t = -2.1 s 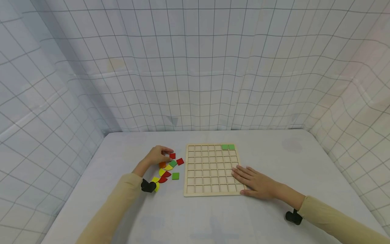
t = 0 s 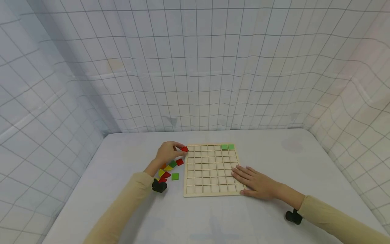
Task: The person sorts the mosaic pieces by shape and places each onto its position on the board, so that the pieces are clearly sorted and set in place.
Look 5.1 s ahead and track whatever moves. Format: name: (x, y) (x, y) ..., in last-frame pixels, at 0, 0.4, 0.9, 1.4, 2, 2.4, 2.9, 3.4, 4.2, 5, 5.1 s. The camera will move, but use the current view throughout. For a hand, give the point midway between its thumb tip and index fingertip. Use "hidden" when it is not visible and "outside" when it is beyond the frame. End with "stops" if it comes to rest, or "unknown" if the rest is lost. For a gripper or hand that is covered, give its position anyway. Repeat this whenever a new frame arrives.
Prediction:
red square tile: (185, 149) (191, 148) (198, 147) (205, 147) (212, 146) (216, 146) stops
left hand: (179, 151) (185, 149) (193, 148) (199, 148) (207, 146) (210, 146) (212, 146) (213, 146) (212, 146) (203, 140) (201, 139)

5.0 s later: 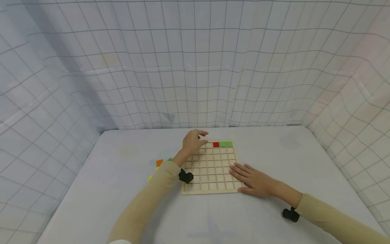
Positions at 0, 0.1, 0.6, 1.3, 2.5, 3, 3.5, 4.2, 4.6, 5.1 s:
left hand: (202, 138) (200, 137) (188, 139) (180, 152) (173, 159) stops

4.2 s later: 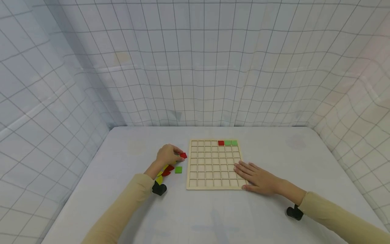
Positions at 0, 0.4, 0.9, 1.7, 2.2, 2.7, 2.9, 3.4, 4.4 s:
red square tile: (183, 155) (183, 156) (183, 153) (195, 142) (203, 141) (209, 141) (211, 141) (214, 142) (214, 143)
left hand: (177, 157) (177, 156) (177, 154) (188, 143) (198, 141) (203, 141) (205, 141) (208, 142) (209, 143)

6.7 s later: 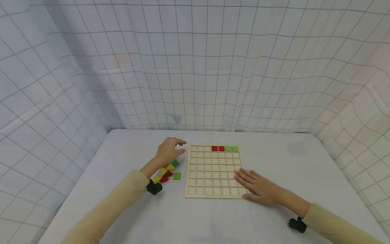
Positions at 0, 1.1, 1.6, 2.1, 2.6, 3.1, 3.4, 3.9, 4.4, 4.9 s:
orange square tile: (164, 164) (164, 164) (165, 163) (165, 162) (164, 162) (165, 161) (165, 161) (171, 154) (181, 152) (190, 149)
left hand: (180, 146) (159, 158) (159, 162) (159, 162) (159, 162) (159, 162) (159, 161) (166, 156) (175, 153) (184, 150)

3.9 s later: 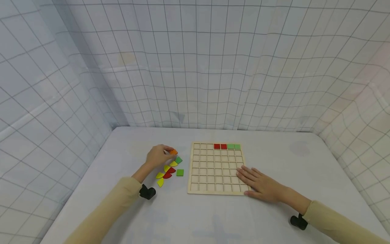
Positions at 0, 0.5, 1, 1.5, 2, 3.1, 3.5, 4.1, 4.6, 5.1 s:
orange square tile: (174, 152) (184, 150) (193, 146) (199, 144) (206, 146) (210, 145) stops
left hand: (169, 153) (178, 151) (186, 147) (193, 145) (200, 146) (204, 145) (205, 146) (206, 145) (205, 144) (192, 142)

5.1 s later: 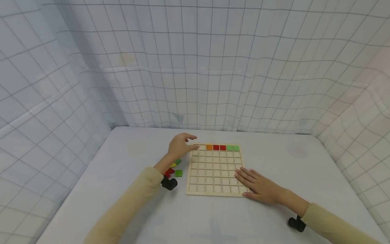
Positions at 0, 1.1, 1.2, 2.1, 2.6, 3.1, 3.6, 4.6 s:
dark green square tile: (177, 161) (177, 161) (177, 161) (177, 161) (177, 161) (178, 160) (179, 154) (196, 147)
left hand: (191, 143) (174, 153) (173, 155) (171, 162) (171, 162) (171, 161) (173, 154) (190, 148)

